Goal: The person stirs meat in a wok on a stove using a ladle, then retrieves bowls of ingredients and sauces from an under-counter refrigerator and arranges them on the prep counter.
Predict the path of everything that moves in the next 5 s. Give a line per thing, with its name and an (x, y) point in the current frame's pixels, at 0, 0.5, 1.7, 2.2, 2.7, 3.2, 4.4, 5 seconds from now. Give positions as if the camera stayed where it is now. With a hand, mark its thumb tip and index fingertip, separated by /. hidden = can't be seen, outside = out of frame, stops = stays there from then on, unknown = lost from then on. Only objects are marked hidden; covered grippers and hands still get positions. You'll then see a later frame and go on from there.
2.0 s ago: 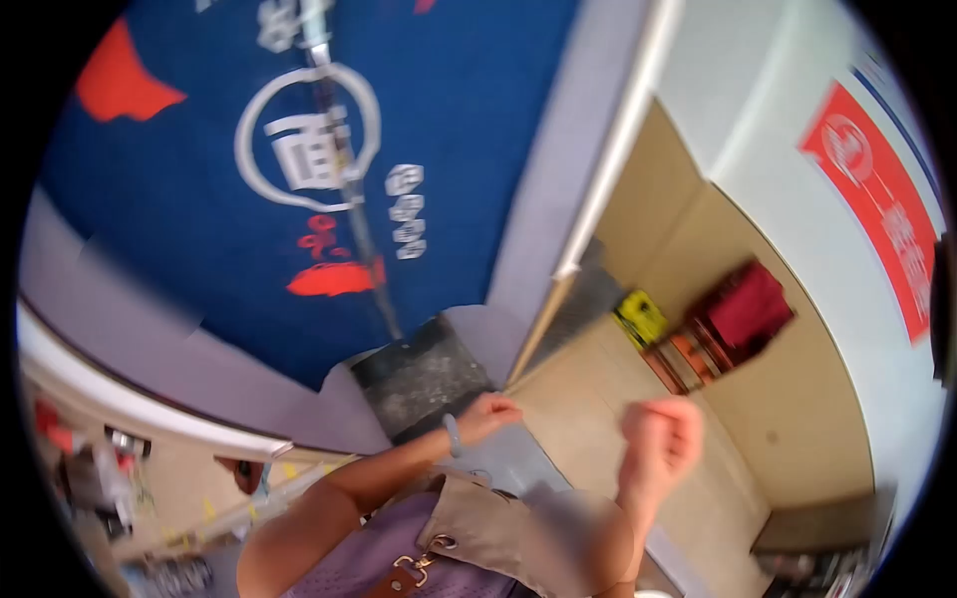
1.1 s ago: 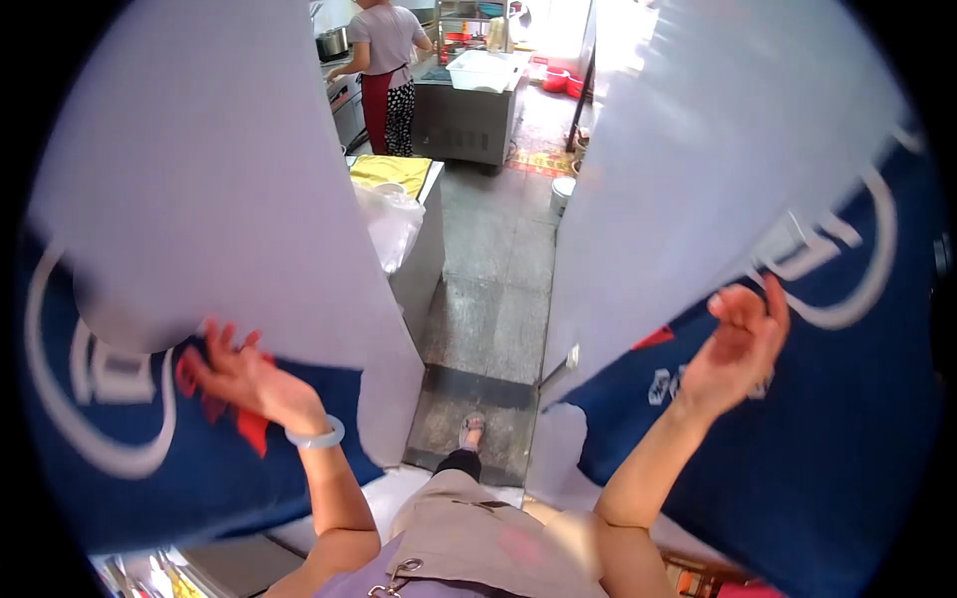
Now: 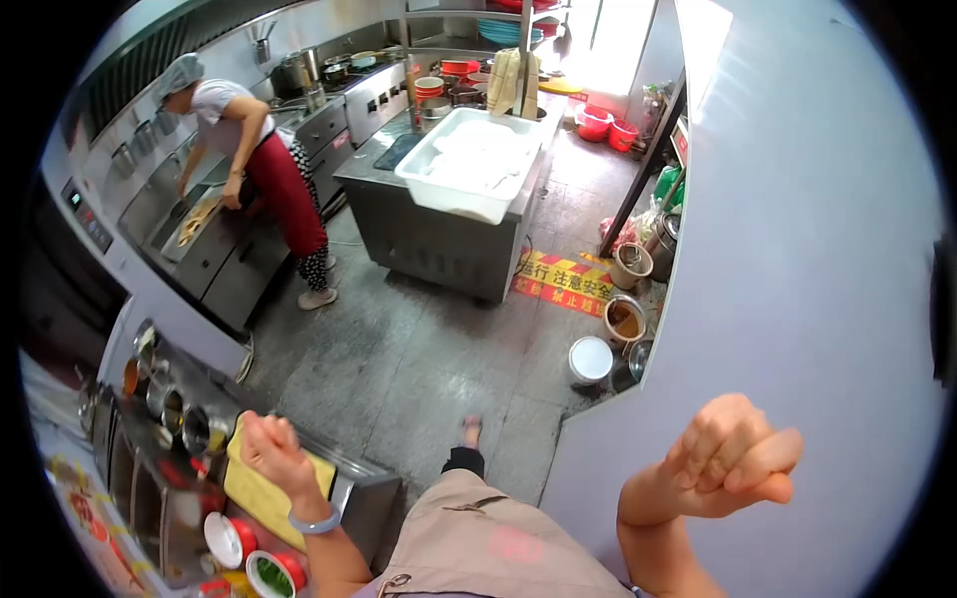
thin-framed eyeglasses: hidden hidden (625, 63) (625, 52) (613, 45) (594, 43) hidden hidden
left hand: (246, 413)/(269, 444) (563, 55)/(553, 53) (614, 60)/(616, 59) (615, 63)/(616, 66) (607, 59)/(606, 60) (592, 54)/(592, 55) outside outside
right hand: (796, 492)/(733, 472) (681, 80)/(697, 95) (637, 64)/(637, 63) (634, 50)/(632, 50) (619, 44)/(619, 44) (597, 42)/(599, 42) (476, 28)/(476, 29) (436, 32)/(437, 33)

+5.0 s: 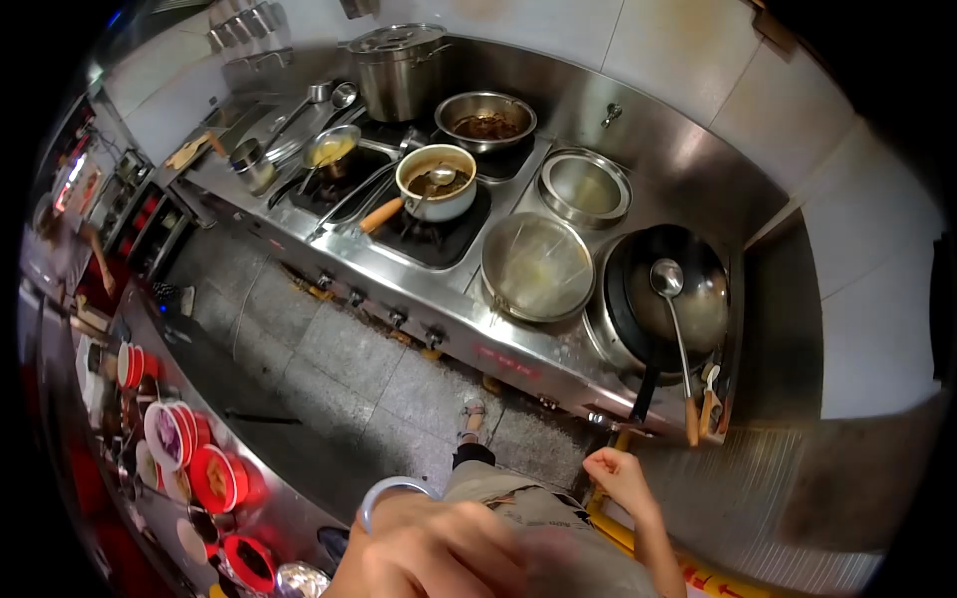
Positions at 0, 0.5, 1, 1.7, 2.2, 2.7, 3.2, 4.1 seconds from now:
left hand: outside (550, 366)/(560, 366) (556, 373)/(564, 374) (554, 390)/(560, 390) (550, 393)/(557, 392) (560, 406)/(566, 405) (575, 413)/(579, 413) (574, 414)/(579, 411)
right hand: (588, 460)/(589, 465) (640, 414)/(625, 418) (636, 399)/(633, 407) (635, 400)/(632, 407) (635, 392)/(630, 399) (631, 394)/(626, 401) (632, 395)/(627, 403) (614, 409)/(610, 419)

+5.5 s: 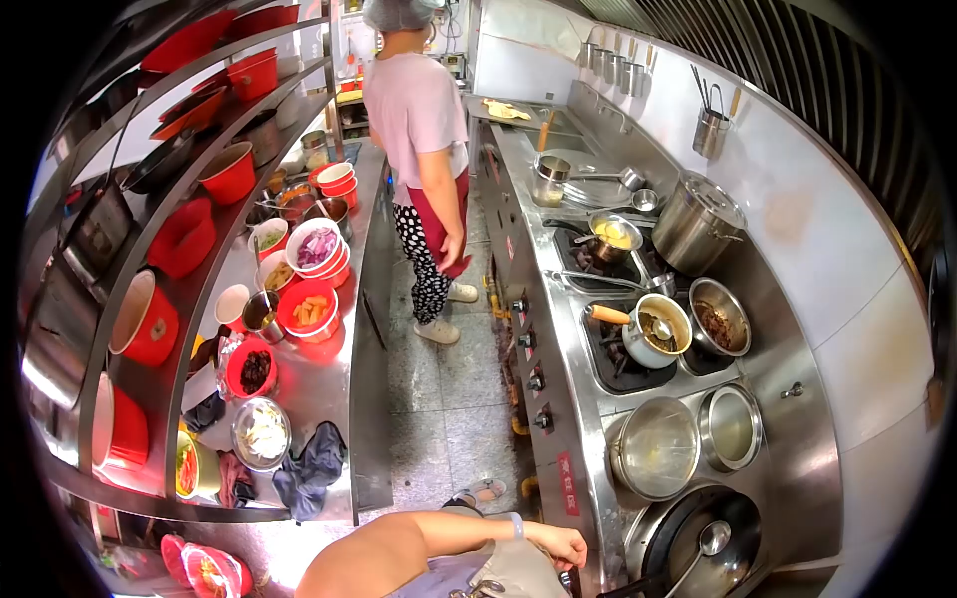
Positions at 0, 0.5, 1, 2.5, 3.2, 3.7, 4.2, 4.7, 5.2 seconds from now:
black wok: (703, 549) (703, 549) (703, 549) (704, 551) (712, 547) (685, 573) (672, 582) (673, 578) (678, 568)
long steel ladle with wooden handle: (682, 580) (682, 580) (682, 580) (682, 580) (682, 580) outside stops
left hand: (581, 558)/(578, 565) (587, 543)/(575, 554) (584, 551)/(581, 554) outside outside outside outside stops
right hand: (592, 573)/(581, 575) (591, 578)/(580, 578) outside unknown

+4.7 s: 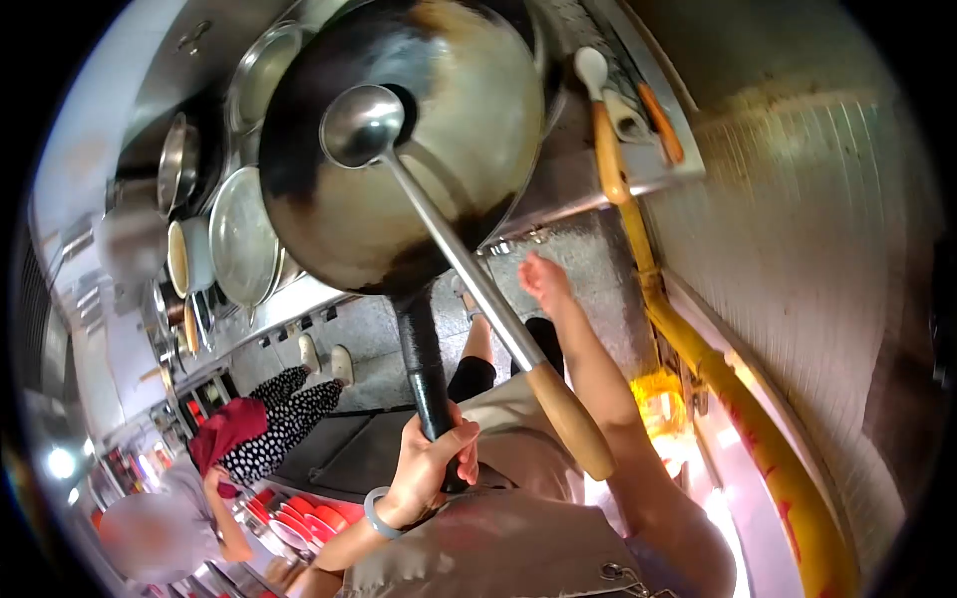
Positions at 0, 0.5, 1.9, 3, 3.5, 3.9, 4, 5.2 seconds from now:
black wok: (401, 145) (364, 145) (386, 111) (426, 73) stops
long steel ladle with wooden handle: (456, 254) (461, 253) (477, 216) (484, 103) (484, 103) (484, 103) (484, 103) (537, 111)
steel mixing bowl with brown sauce: (176, 164) (176, 164) (176, 164) (176, 164) (178, 161) (180, 158) (177, 159) (227, 81)
left hand: (475, 430)/(460, 427) (475, 429)/(463, 430) (450, 398)/(442, 398) (139, 306)/(150, 314) unknown
right hand: (541, 253)/(538, 255) (522, 253)/(513, 255) (515, 288)/(531, 275) (584, 370)/(583, 372) unknown

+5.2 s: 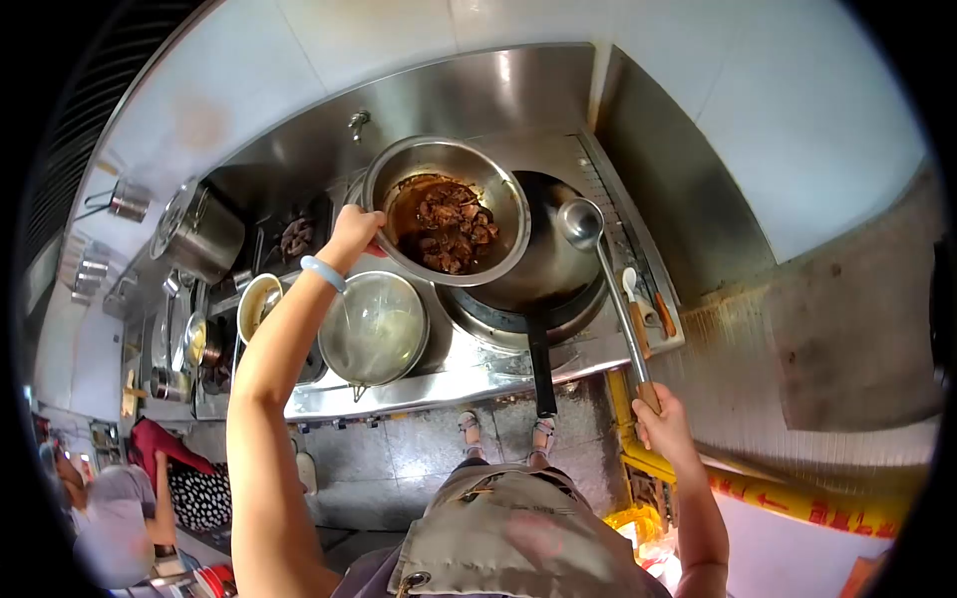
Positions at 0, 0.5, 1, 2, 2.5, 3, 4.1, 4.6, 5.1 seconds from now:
long steel ladle with wooden handle: (618, 303) (601, 319) (601, 314) (603, 305) (608, 299) (605, 300) (606, 334) (587, 330) (581, 320)
steel mixing bowl with brown sauce: (446, 211) (504, 206) (533, 205) (526, 183) (468, 184) (454, 174) (289, 206) (258, 214) (270, 219)
left hand: (383, 212)/(383, 223) (460, 189)/(449, 194) (492, 193)/(481, 195) (470, 185)/(470, 160) (412, 194)/(411, 200) (408, 221)/(410, 227) (263, 250)/(267, 252) (241, 249)/(243, 248) (250, 248)/(253, 249)
right hand: (634, 400)/(637, 393) (617, 419)/(624, 403) (615, 417)/(627, 396) (623, 413)/(637, 390) (621, 413)/(632, 393) (619, 398)/(630, 375) (660, 431)/(659, 396) (635, 414)/(630, 387) (592, 433)/(608, 399)

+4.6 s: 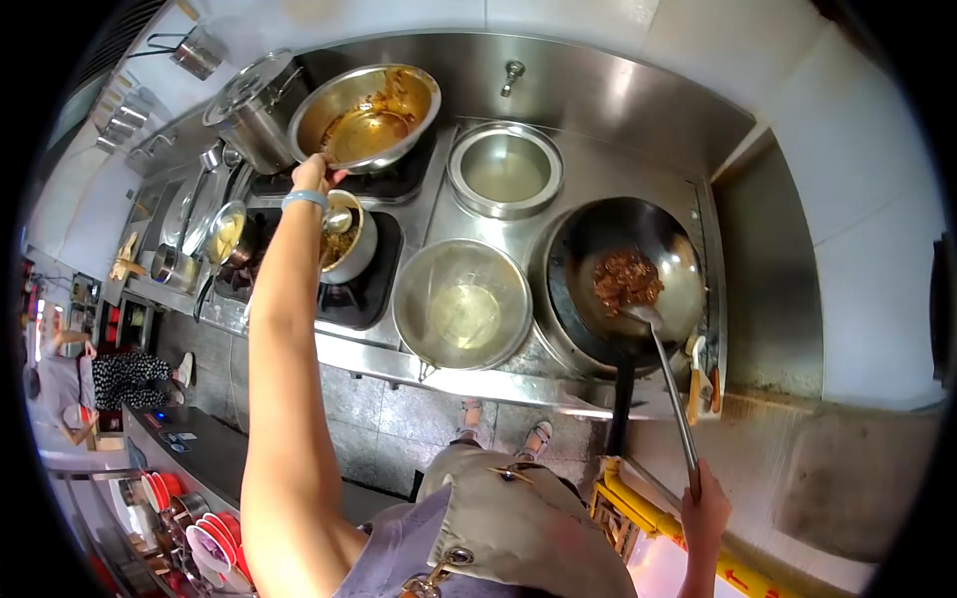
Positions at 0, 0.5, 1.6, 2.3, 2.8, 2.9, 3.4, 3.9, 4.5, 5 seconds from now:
long steel ladle with wooden handle: (673, 392) (675, 380) (700, 396) (693, 385) (700, 396) (708, 395) (686, 366) (702, 369) (692, 382) (687, 381)
steel mixing bowl with brown sauce: (365, 120) (370, 130) (711, 232) (733, 248) (737, 248) (732, 246) (744, 258) (730, 249) stops
left hand: (328, 152)/(330, 152) (334, 153)/(336, 155) (626, 217)/(650, 179) (643, 232)/(680, 201) (653, 229)/(690, 198) (655, 226)/(688, 195) (675, 238)/(701, 208) (665, 227)/(690, 197) (667, 228)/(690, 196) (666, 223)/(681, 191)
right hand: (695, 485)/(702, 462) (663, 492)/(685, 467) (676, 492)/(694, 473) (670, 480)/(688, 460) (679, 495)/(700, 473) (687, 498)/(710, 476) (671, 464)/(693, 440) (701, 467)/(720, 442) (693, 479)/(712, 453) (690, 477)/(709, 451)

